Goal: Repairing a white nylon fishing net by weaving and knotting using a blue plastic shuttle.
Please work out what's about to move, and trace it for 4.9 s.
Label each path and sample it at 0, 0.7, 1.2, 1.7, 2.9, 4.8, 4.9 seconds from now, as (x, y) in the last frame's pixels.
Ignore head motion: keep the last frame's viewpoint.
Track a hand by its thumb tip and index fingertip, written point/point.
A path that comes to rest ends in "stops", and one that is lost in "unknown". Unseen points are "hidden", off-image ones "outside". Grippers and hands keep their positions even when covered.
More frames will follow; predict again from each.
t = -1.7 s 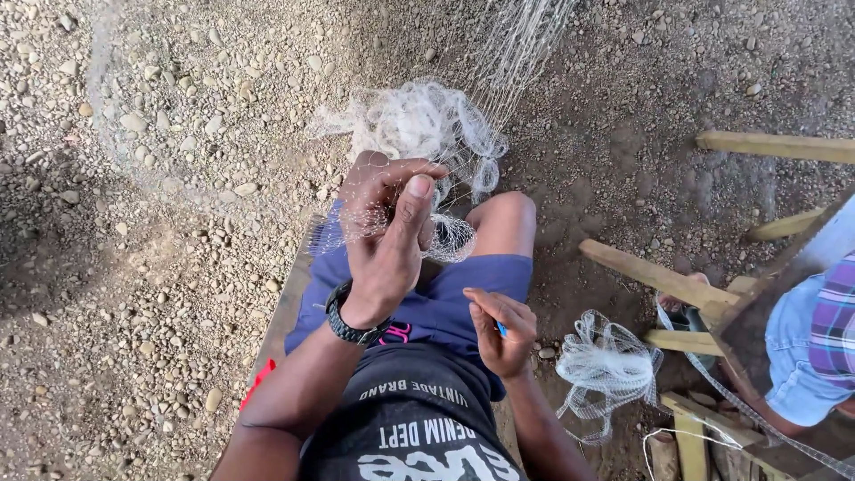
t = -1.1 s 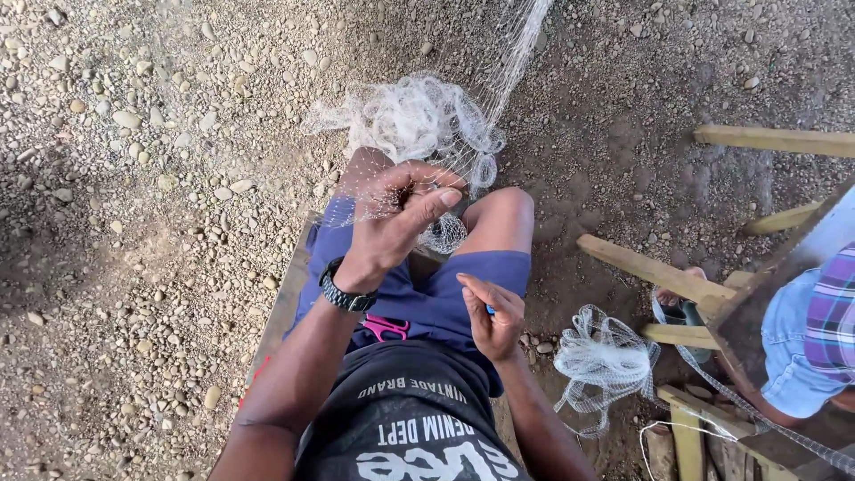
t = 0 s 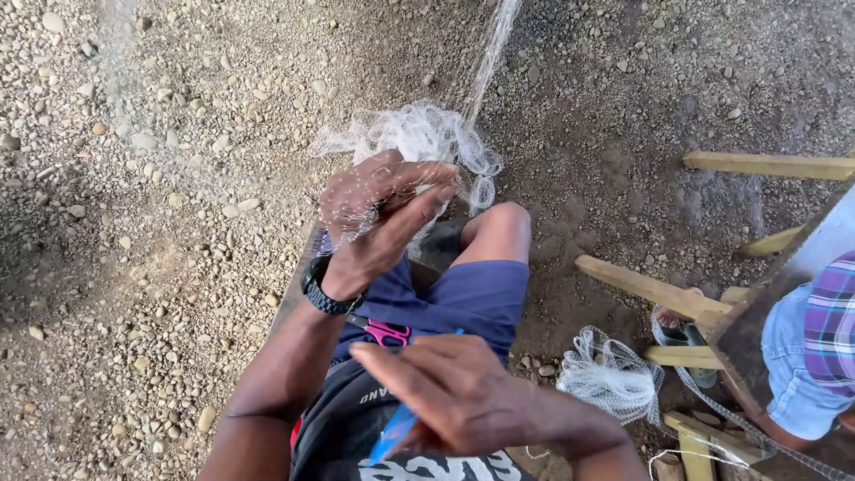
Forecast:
blue plastic netting shuttle: (407, 412) (496, 159) (452, 209) (784, 251) (572, 333) (800, 254) (766, 244)
left hand: (450, 196)/(451, 183) (440, 200)/(450, 195) (455, 199)/(465, 196) (449, 182)/(458, 167) (446, 191)/(457, 175) (450, 228)/(446, 201) (441, 204)/(433, 188)
right hand: (388, 438)/(367, 341) (512, 159)/(518, 145) (455, 233)/(440, 186) (799, 368)/(797, 371) (547, 302)/(544, 285) (845, 274)/(765, 244) (737, 239)/(689, 219)

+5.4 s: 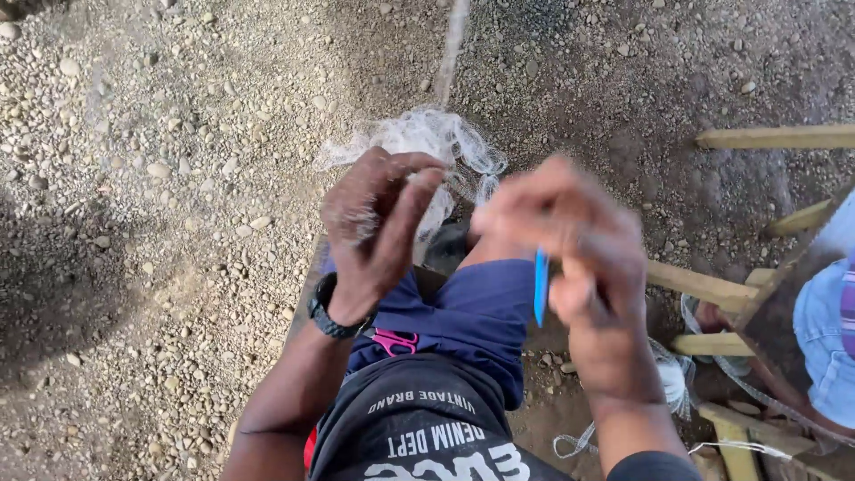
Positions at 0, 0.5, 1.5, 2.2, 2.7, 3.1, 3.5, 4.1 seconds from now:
blue plastic netting shuttle: (541, 274) (466, 180) (666, 95) (665, 51) (665, 16) (663, 114) (666, 256) (381, 161)
white nylon fishing net: (434, 150) (411, 165) (389, 166) (394, 156) (400, 157) (380, 166) (392, 159) (359, 174)
left hand: (435, 180)/(437, 166) (417, 203)/(432, 216) (397, 221)/(378, 184) (398, 185)/(399, 165) (388, 177)/(382, 179) (329, 164)/(371, 150) (386, 198)/(378, 184) (311, 165)/(341, 168)
right hand: (564, 280)/(490, 217) (481, 177)/(482, 152) (621, 128)/(605, 73) unknown

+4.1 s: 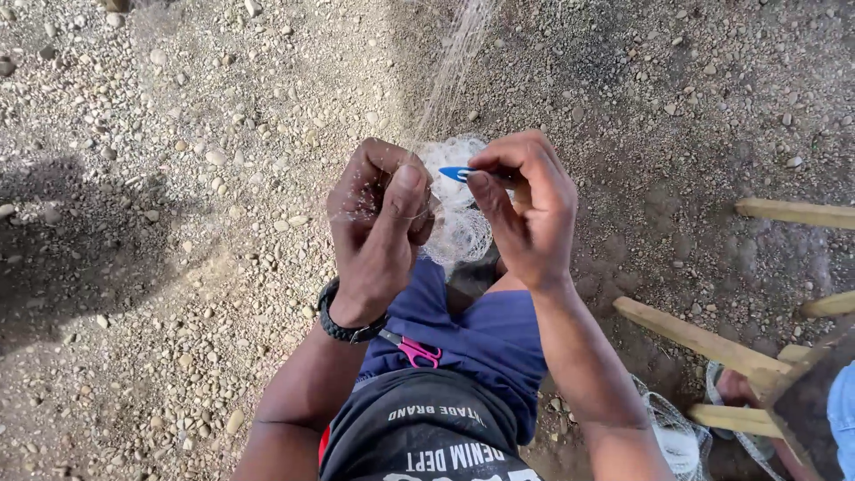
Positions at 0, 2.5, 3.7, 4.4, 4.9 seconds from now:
blue plastic netting shuttle: (462, 174) (597, 384) (517, 143) (516, 177) (825, 275)
white nylon fishing net: (448, 180) (500, 175) (469, 164) (470, 160) (479, 163)
left hand: (411, 167)/(431, 174) (506, 242)/(510, 217) (457, 189)/(459, 188) (491, 201)/(481, 191) (462, 219)/(476, 207)
right hand: (477, 170)/(475, 158) (575, 354)/(554, 332) (531, 149)/(520, 138) (503, 185)/(504, 135) outside

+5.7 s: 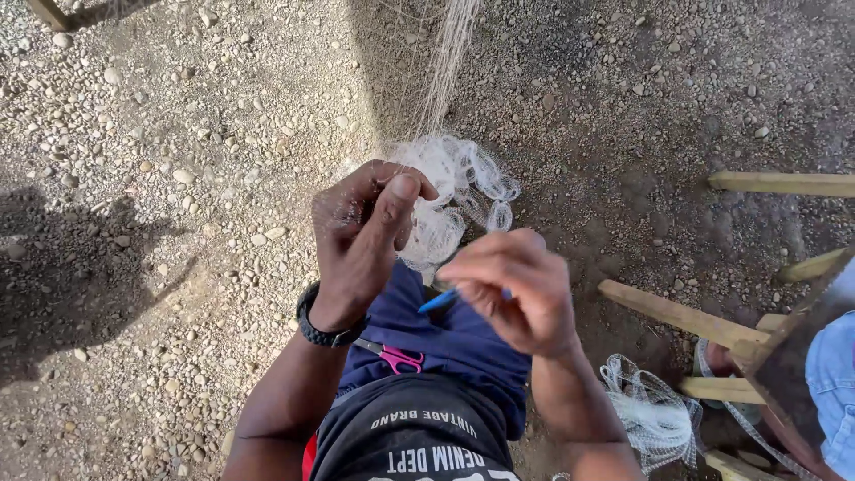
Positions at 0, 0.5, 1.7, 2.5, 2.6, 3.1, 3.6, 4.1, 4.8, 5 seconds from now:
blue plastic netting shuttle: (448, 297) (488, 207) (542, 327) (514, 336) (506, 335) (509, 360) (494, 286) (500, 184) stops
white nylon fishing net: (446, 174) (434, 168) (447, 164) (453, 178) (447, 182) (435, 177) (448, 175) (434, 172) (424, 173) (423, 173)
left hand: (409, 174)/(432, 192) (430, 192)/(451, 209) (432, 198)/(448, 195) (465, 238)/(463, 221) (470, 238)/(468, 224) (455, 224)/(462, 213) (444, 236)/(466, 213) (453, 218)/(457, 205) (455, 220)/(458, 210) (454, 220)/(460, 212)
right hand: (457, 285)/(436, 272) (523, 204)/(492, 166) (517, 307)/(509, 293) (492, 313)/(484, 297) (485, 312)/(477, 298) (484, 334)/(474, 308) (490, 252)/(482, 244) (524, 155)/(492, 151) (513, 176)/(492, 146) (517, 178)/(493, 149)

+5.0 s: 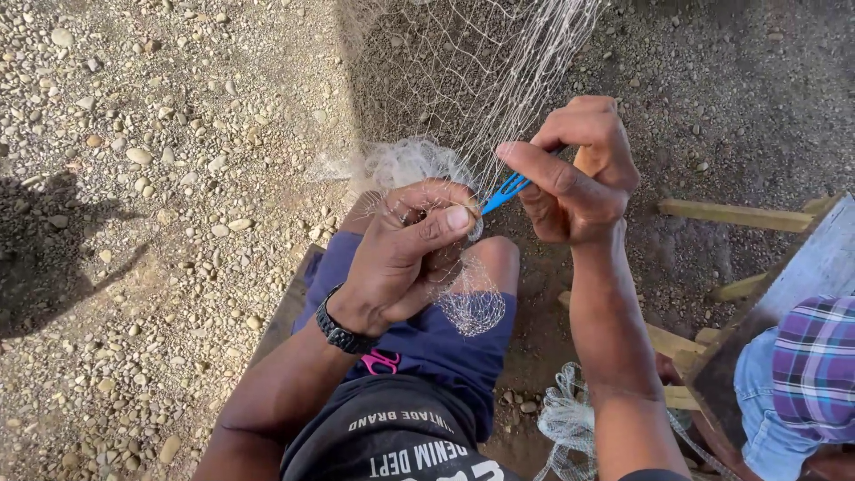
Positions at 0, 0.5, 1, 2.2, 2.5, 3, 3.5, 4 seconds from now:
blue plastic netting shuttle: (514, 184) (509, 180) (472, 229) (527, 359) (517, 270) (511, 245) (506, 225) (557, 267)
white nylon fishing net: (441, 167) (438, 169) (435, 168) (449, 172) (455, 163) (488, 182) (481, 187) (483, 178)
left hand: (469, 215)/(472, 208) (470, 216)/(473, 210) (470, 214)/(480, 212) (423, 219)/(466, 205) (443, 231)/(460, 189) (486, 161)/(494, 137) (453, 156)/(460, 144) (451, 146)/(454, 143)
right hand: (530, 180)/(507, 150) (523, 176)/(505, 149) (478, 262)/(468, 202) (518, 325)/(502, 303) (498, 286)/(492, 237) (488, 151)/(484, 142) (514, 200)/(509, 200) (562, 251)/(545, 251)

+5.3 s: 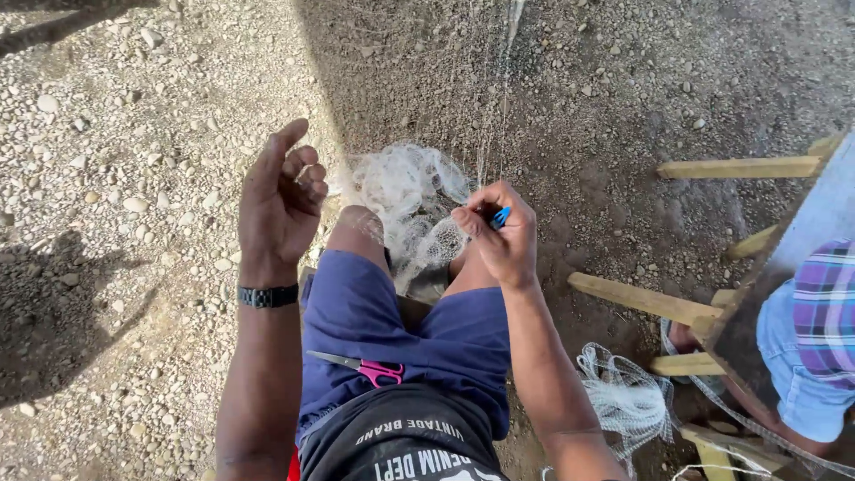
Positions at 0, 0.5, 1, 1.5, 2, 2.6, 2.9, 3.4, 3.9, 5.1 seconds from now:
blue plastic netting shuttle: (501, 216) (492, 236) (483, 248) (497, 252) (564, 267) (659, 235) (460, 198) (437, 211) (455, 234) (720, 202)
white nylon fishing net: (421, 194) (433, 180) (439, 179) (409, 184) (372, 187) (403, 201) (414, 197) (406, 188) (409, 171) (379, 177)
left hand: (276, 142)/(303, 127) (469, 211)/(473, 191) (393, 113)/(418, 129) (357, 122)/(382, 126) (314, 131)/(344, 134) (363, 169)/(383, 177) (386, 172)/(409, 192) (383, 172)/(404, 187) (397, 183)/(423, 185) (407, 207)/(436, 192)
right hand: (454, 209)/(469, 209) (458, 214)/(468, 221) (449, 227)/(460, 235) (456, 241)/(461, 239) (565, 246)/(542, 242) (656, 236)/(618, 214) (478, 205)/(470, 180) (449, 207)/(446, 188) (482, 229)/(464, 201) (764, 217)/(702, 207)

